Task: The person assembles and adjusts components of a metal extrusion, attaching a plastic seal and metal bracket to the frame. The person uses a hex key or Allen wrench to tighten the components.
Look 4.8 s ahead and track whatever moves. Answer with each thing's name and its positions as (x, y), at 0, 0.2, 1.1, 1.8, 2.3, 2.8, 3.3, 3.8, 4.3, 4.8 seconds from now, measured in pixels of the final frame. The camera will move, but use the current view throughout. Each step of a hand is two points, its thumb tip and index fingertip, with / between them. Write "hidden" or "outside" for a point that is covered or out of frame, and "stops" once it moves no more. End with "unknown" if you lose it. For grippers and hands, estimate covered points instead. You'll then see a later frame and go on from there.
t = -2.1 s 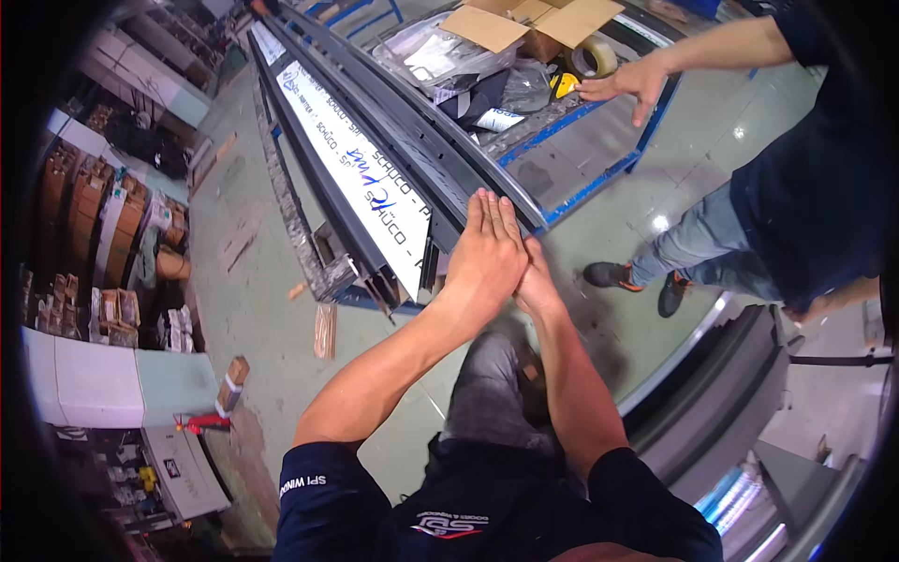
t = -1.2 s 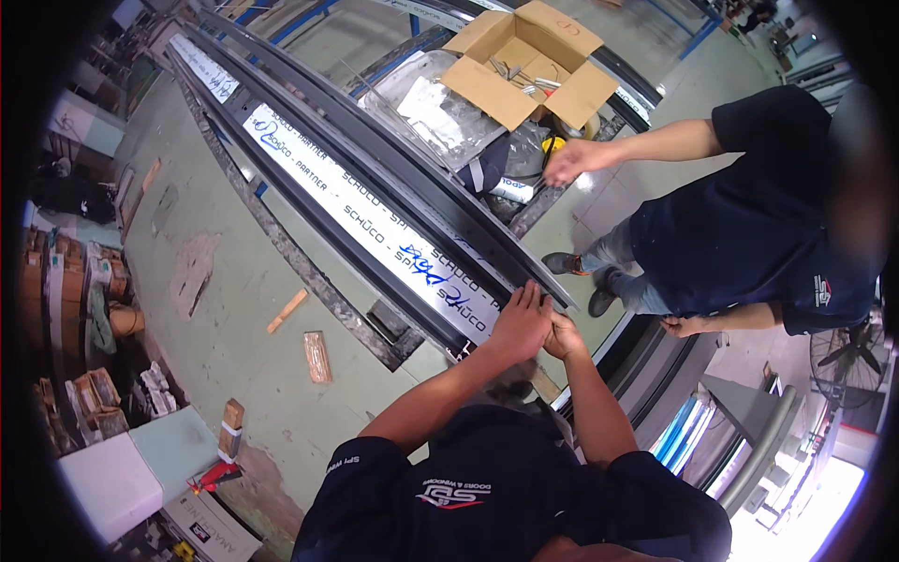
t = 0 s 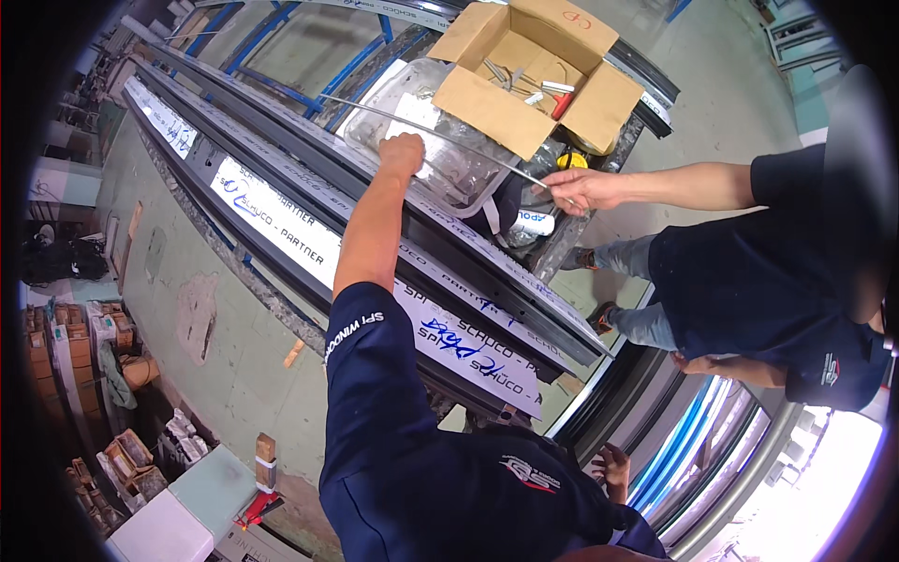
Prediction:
silver L-shaped hex key: hidden hidden (572, 480) (616, 369) (610, 359) (592, 356) (573, 353) (572, 353) (571, 354) (576, 347)
left hand: (412, 155)/(412, 151) (406, 143)/(407, 140) (526, 463)/(533, 457) (576, 379)/(586, 364) (554, 361)/(580, 344) (554, 366)/(578, 345) (554, 371)/(582, 349) (556, 359)/(584, 347) (565, 353)/(587, 349) (580, 351)/(589, 344)
right hand: (604, 450)/(602, 445) (598, 452)/(598, 446) (586, 485)/(580, 478) (632, 371)/(628, 366) (611, 357)/(611, 353) (563, 360)/(570, 356) (571, 351)/(574, 350) (581, 344)/(572, 344) (577, 343)/(582, 349) (575, 333)/(569, 338)

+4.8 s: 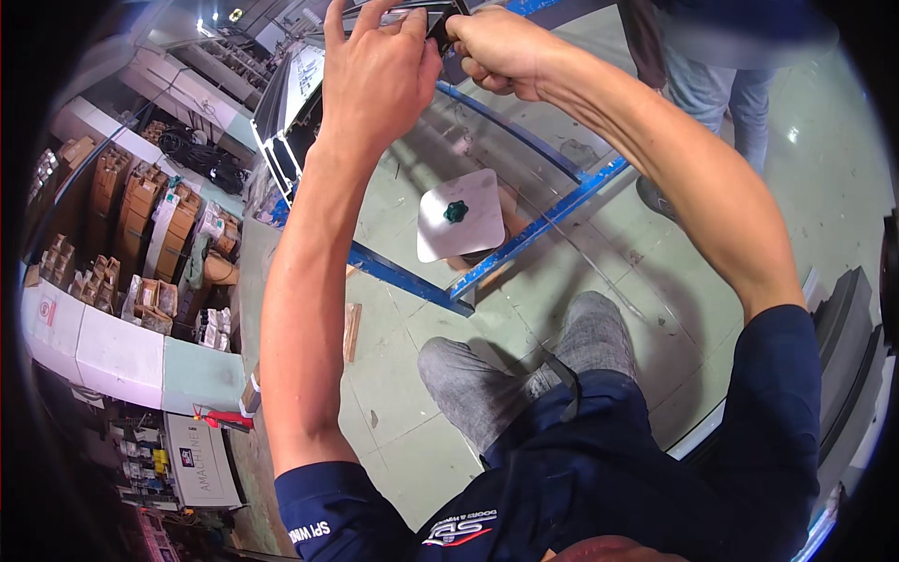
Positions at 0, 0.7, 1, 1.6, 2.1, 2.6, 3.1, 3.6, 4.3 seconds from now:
silver L-shaped hex key: (444, 52) (460, 40) (459, 45) (466, 52) (471, 59) (459, 59) (445, 59) (432, 60) (434, 73)
left hand: (437, 42)/(434, 8) (444, 48)/(421, 22) (438, 48)/(415, 18) (424, 51)/(411, 19) (437, 54)/(413, 25) (430, 55)/(408, 31) (428, 49)/(400, 20) (410, 56)/(404, 8) (397, 63)/(402, 12)
right hand: (439, 28)/(444, 54) (461, 42)/(484, 57) (456, 42)/(466, 60) (452, 42)/(448, 65) (458, 47)/(451, 60) (447, 49)/(454, 51) (448, 60)/(446, 77) (455, 78)/(449, 77) (475, 93)/(465, 74)

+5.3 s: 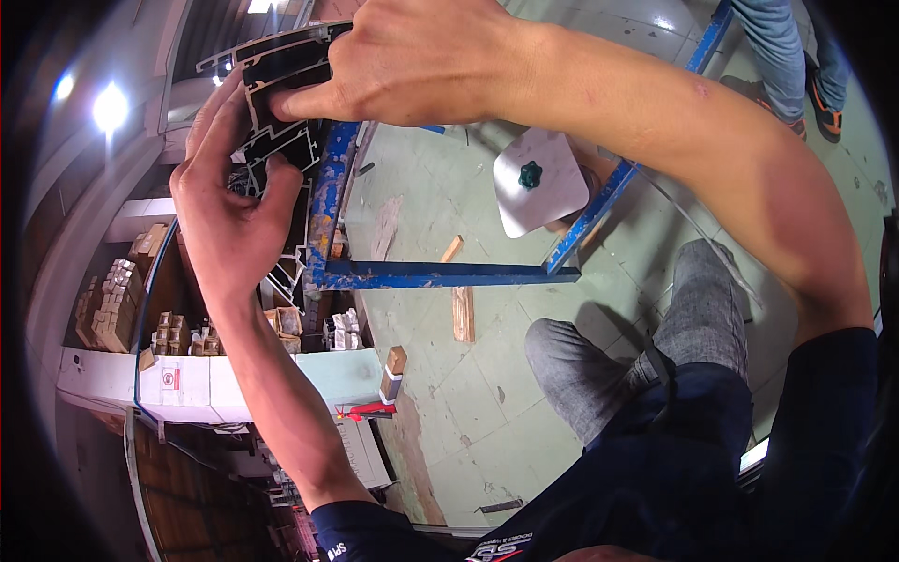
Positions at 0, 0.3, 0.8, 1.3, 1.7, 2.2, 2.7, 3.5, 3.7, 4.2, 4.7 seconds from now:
silver L-shaped hex key: hidden hidden (568, 263) (630, 275) (660, 279) (618, 310) (617, 299) (617, 261) (632, 255) (641, 259) (626, 270)
left hand: (264, 163)/(257, 79) (260, 163)/(253, 79) (268, 146)/(242, 81) (404, 101)/(378, 100) (432, 105)/(440, 109) (603, 324)/(604, 305) (607, 349)/(609, 356) (316, 108)/(313, 99) (326, 96)/(319, 91) (317, 96)/(307, 100) (327, 94)/(231, 112)
right hand: (342, 84)/(337, 77) (337, 86)/(336, 77) (578, 274)/(584, 265) (636, 289)/(647, 286) (656, 289)/(668, 291) (642, 305)/(635, 309) (611, 308)/(601, 313) (626, 274)/(620, 274) (642, 269)/(635, 271) (653, 275)/(655, 270) (644, 285)/(640, 276)

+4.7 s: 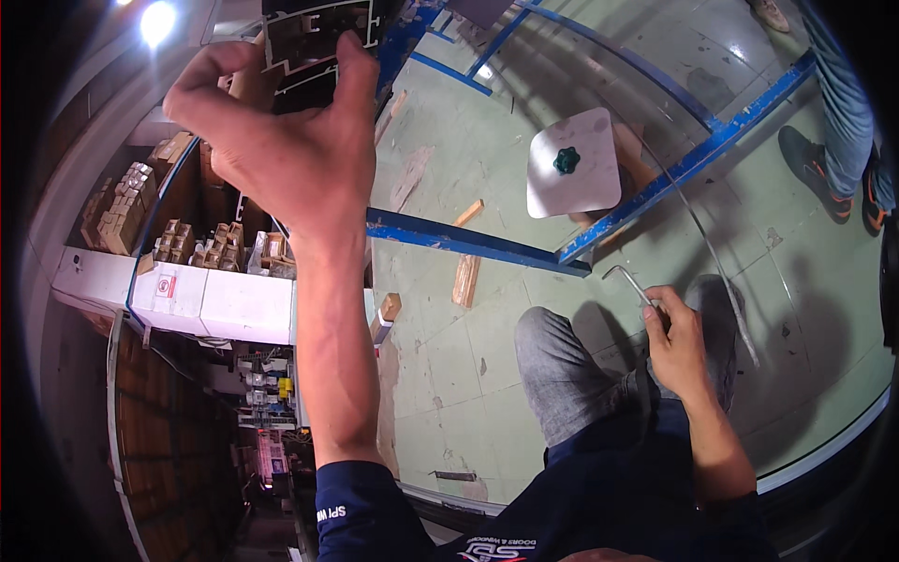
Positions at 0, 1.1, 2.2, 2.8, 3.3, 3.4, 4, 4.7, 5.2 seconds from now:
silver L-shaped hex key: (636, 288) (620, 297) (671, 310) (679, 292) (628, 224) (577, 166) (363, 29) (368, 19) (372, 41)
left hand: (361, 35)/(247, 42) (370, 57)/(247, 15) (471, 80)/(358, 33) (380, 23)/(381, 33) (305, 125)/(263, 99) (287, 117)/(249, 80) (288, 114)/(288, 33) (290, 118)/(291, 29) (295, 118)/(291, 22)
right hand: (650, 309)/(649, 299) (626, 309)/(631, 306) (667, 326)/(675, 327) (681, 313)/(684, 319) (649, 250)/(637, 252) (616, 201)/(598, 206) (395, 82)/(413, 76) (398, 53)/(421, 57) (410, 78)/(389, 37)

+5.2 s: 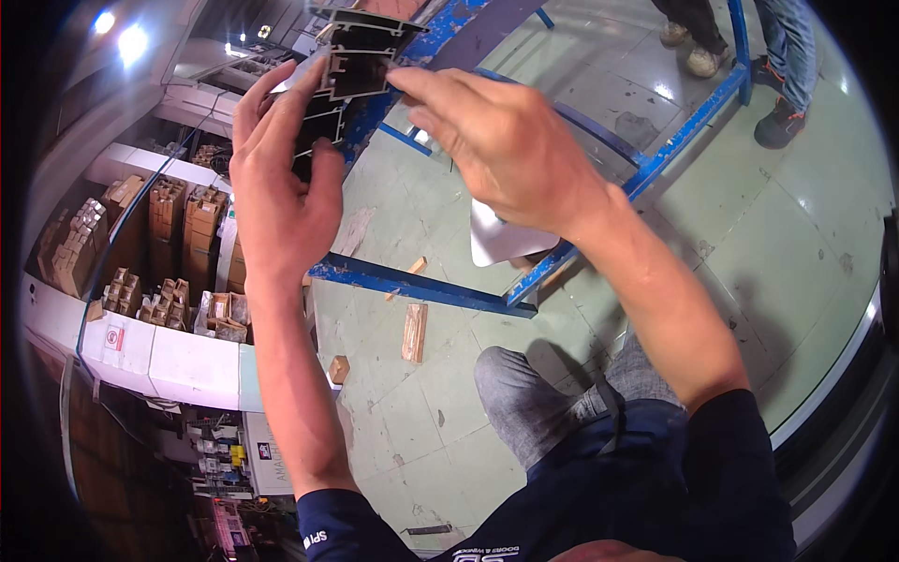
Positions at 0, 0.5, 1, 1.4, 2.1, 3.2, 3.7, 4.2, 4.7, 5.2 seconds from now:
silver L-shaped hex key: (395, 87) hidden hidden hidden (402, 74) hidden (396, 62) (389, 82) hidden hidden
left hand: (311, 144)/(328, 58) (318, 147)/(331, 58) (318, 150)/(331, 54) (317, 160)/(330, 59) (309, 147)/(300, 73) (362, 88)/(333, 46) (359, 93)/(328, 50) (356, 94)/(325, 49) (355, 92)/(328, 48) (350, 97)/(326, 53)
right hand: (422, 120)/(407, 86) (391, 114)/(407, 113) (382, 132)/(401, 134) (392, 119)/(398, 112) (422, 79)/(415, 99) (397, 66)/(403, 77) (400, 72)/(400, 84) (394, 76)/(383, 91) (393, 77)/(386, 80) (392, 96)/(387, 97)

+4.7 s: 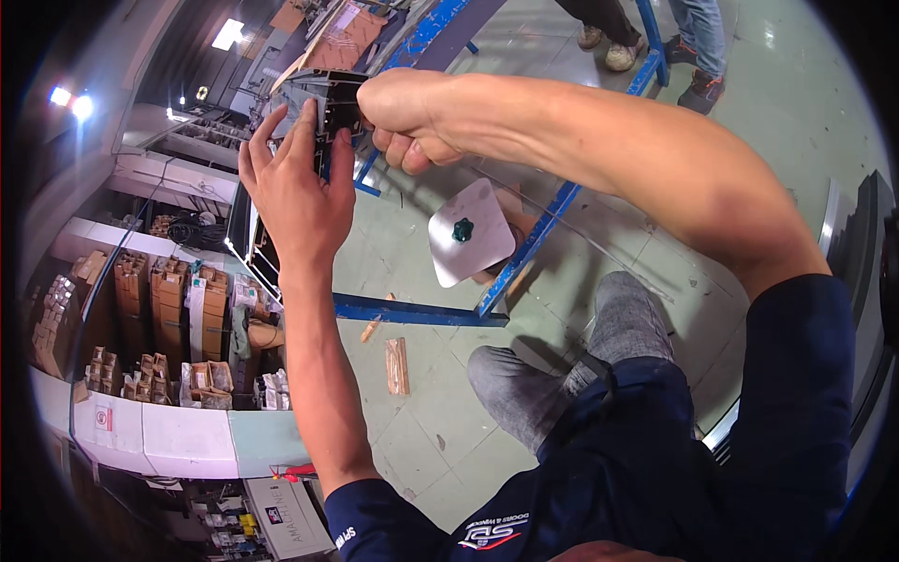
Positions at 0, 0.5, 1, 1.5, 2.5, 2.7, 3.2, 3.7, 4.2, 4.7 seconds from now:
left hand: (340, 135)/(314, 99) (336, 139)/(312, 104) (330, 147)/(317, 108) (330, 151)/(315, 103) (335, 147)/(313, 98) (342, 132)/(313, 95) (337, 134)/(309, 101) (351, 189)/(336, 174) (356, 119)/(374, 91) (370, 116)/(392, 96)
right hand: (368, 121)/(365, 123) (370, 136)/(368, 136) (366, 130)/(369, 140) (361, 146)/(368, 138) (368, 120)/(376, 133) (360, 102)/(363, 110) (362, 109)/(358, 113) (369, 118)/(375, 122) (378, 114)/(383, 117) (382, 124)/(389, 123)

